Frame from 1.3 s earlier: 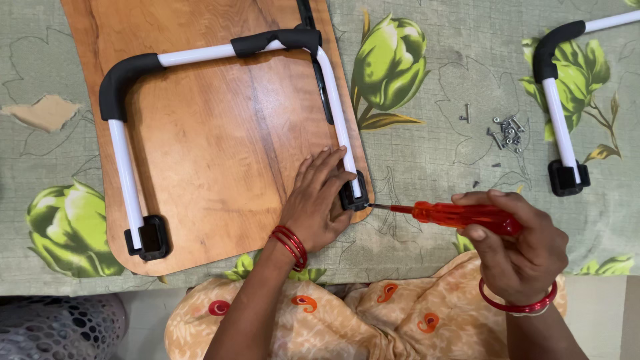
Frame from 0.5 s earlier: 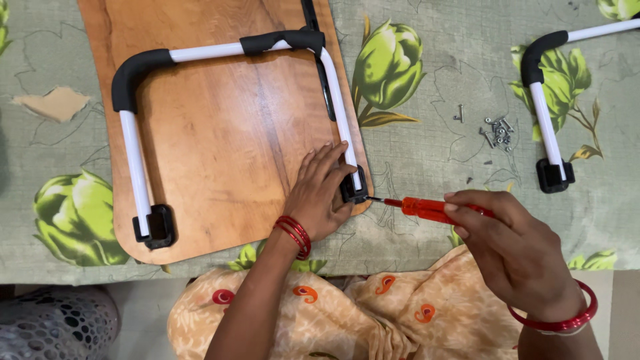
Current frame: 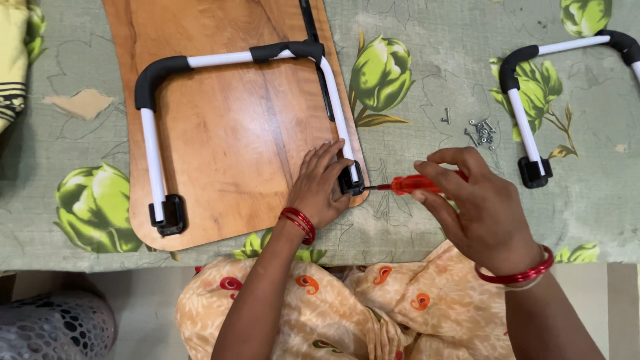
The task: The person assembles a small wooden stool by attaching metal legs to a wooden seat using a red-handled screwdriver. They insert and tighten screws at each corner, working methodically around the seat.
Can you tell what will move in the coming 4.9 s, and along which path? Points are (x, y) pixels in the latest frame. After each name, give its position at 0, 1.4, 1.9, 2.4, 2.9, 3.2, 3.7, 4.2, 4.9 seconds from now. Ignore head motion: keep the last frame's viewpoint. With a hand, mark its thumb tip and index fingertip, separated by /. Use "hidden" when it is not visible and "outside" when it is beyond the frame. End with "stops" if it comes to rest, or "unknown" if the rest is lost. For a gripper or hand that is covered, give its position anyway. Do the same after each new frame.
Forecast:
red-handled screwdriver: (417, 183) (406, 186) (404, 184) (407, 177) (409, 182) (406, 177) (403, 181) (403, 179) (395, 174)
left hand: (347, 196)/(350, 161) (348, 186)/(343, 162) stops
right hand: (421, 198)/(424, 171) (407, 185)/(415, 154) (408, 180)/(415, 148) (402, 178)/(413, 154) (408, 176)/(419, 149) (420, 174)/(422, 156) (413, 178)/(414, 157) (416, 191)/(408, 164) (402, 178)/(406, 159)

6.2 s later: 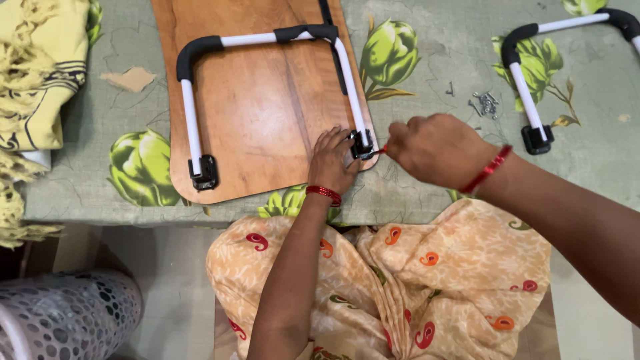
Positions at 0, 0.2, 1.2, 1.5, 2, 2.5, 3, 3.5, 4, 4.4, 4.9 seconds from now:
red-handled screwdriver: (387, 149) (402, 146) (389, 152) (383, 149) (386, 146) (384, 147) (390, 144) (429, 150) (524, 134) (522, 135) (451, 141)
small dark screw: (478, 128) hidden hidden hidden hidden hidden hidden hidden (478, 123) (475, 125) (378, 128)
left hand: (356, 164)/(353, 143) (355, 163)/(352, 143) (356, 164)/(353, 143) (357, 164)/(352, 143) (356, 164)/(351, 143) (357, 166)/(350, 144) (357, 167)/(352, 146) (354, 169)/(349, 148) (355, 166)/(347, 148) (357, 165)/(349, 146) (347, 152)/(346, 133)
right hand: (407, 155)/(405, 149) (422, 151)/(418, 147) (411, 153)/(416, 148) (400, 151)/(420, 145) (410, 140)/(420, 139) (396, 149)/(412, 149) (397, 140)/(413, 140) (437, 160)/(447, 145) (528, 139)/(540, 134) (524, 138)/(537, 134) (462, 149)/(466, 137)

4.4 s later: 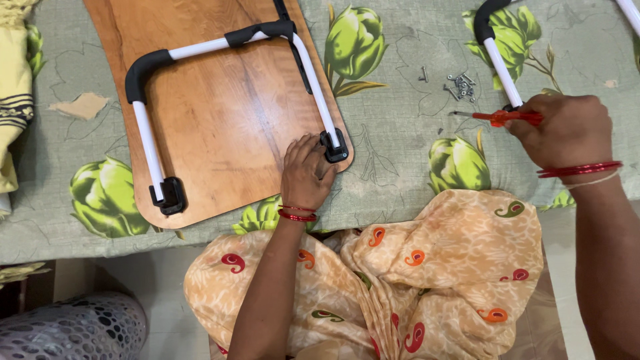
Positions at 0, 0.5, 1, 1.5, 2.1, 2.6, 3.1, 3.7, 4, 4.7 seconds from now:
red-handled screwdriver: (504, 118) (423, 138) (380, 149) (378, 152) (368, 153) (367, 153) (369, 151) (368, 149) (367, 149) (380, 142)
small dark screw: (451, 114) (342, 134) (312, 148) (310, 149) (301, 148) (301, 149) (303, 146) (300, 143) (299, 145) (310, 145)
left hand: (334, 167)/(324, 147) (323, 154)/(319, 133) (310, 149)/(316, 140) (295, 142)/(304, 140) (295, 144)/(305, 142) (296, 144)/(306, 142) (297, 142)/(306, 142) (296, 143)/(302, 145) (298, 144)/(303, 146) (306, 145)/(314, 145)
right hand: (507, 121)/(520, 116) (435, 146)/(439, 132) (393, 157)/(398, 143) (389, 161)/(394, 147) (377, 162)/(381, 148) (379, 162)/(382, 149) (380, 161)/(386, 147) (380, 159)/(383, 145) (379, 159)/(382, 144) (390, 149)/(398, 136)

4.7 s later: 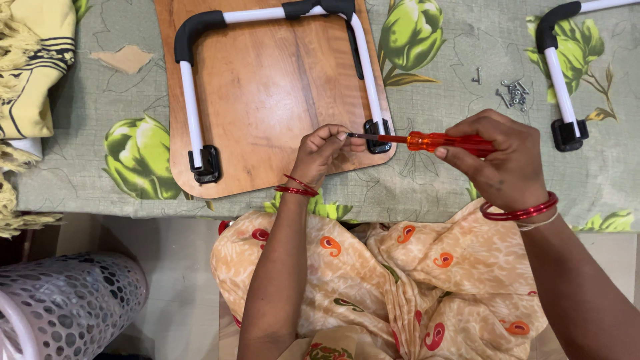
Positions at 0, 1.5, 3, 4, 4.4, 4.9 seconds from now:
red-handled screwdriver: (430, 142) (398, 86) (396, 89) (404, 98) (400, 92) (397, 90)
small dark screw: (350, 134) (356, 118) (354, 120) (361, 126) hidden hidden
left hand: (342, 134)/(349, 135) (355, 142)/(352, 124) (357, 138)/(353, 122) (373, 128)/(373, 105) (414, 106)/(407, 73) (404, 106)/(400, 77)
right hand: (440, 151)/(451, 138) (399, 92)/(398, 55) (409, 87)/(408, 69) (412, 82)/(427, 64) (411, 84)/(423, 70) (398, 91)/(418, 77)

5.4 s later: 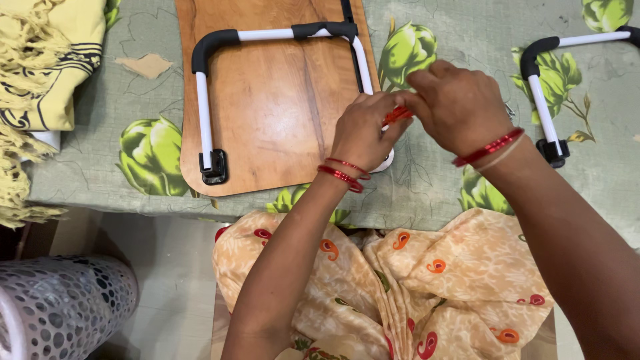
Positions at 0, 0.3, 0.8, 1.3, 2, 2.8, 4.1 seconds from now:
red-handled screwdriver: (400, 113) (396, 108) (391, 112) (387, 106) (386, 107) (402, 110) (399, 109)
left hand: (408, 122)/(403, 104) (364, 153)/(353, 126) (371, 166)/(360, 134) (371, 163)/(360, 134) (375, 164)/(362, 133) (374, 163)/(363, 133) (375, 157)/(362, 133)
right hand: (404, 96)/(413, 86) (400, 97)/(417, 90) (393, 110)/(411, 98) (398, 110)/(387, 94) (390, 111)/(388, 88) (406, 103)/(426, 97) (400, 112)/(403, 91)

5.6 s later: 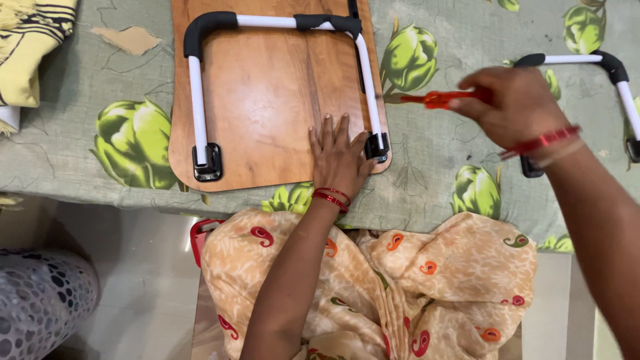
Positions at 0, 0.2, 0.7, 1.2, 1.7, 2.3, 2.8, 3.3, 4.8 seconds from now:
red-handled screwdriver: (445, 100) (484, 129) (524, 166) (528, 163) (503, 168) (492, 167) (504, 141) (475, 118) (464, 110)
small dark screw: (469, 157) (469, 157) (463, 158) (451, 149) (405, 152) (396, 158) (415, 131) (413, 126) (419, 124)
left hand: (372, 163)/(363, 134) (374, 163)/(368, 132) (426, 197)/(429, 183) (412, 167)/(411, 154) (390, 153)/(395, 145) (383, 159)/(391, 153) (360, 138)/(352, 119) (379, 173)/(355, 119) (369, 178)/(355, 122)
right hand: (451, 105)/(463, 89) (495, 133)/(498, 130) (536, 168)/(548, 168) (551, 167)/(557, 168) (528, 173)/(533, 170) (515, 170)/(519, 165) (525, 148)/(542, 136) (474, 128)/(486, 105) (456, 123)/(467, 97)

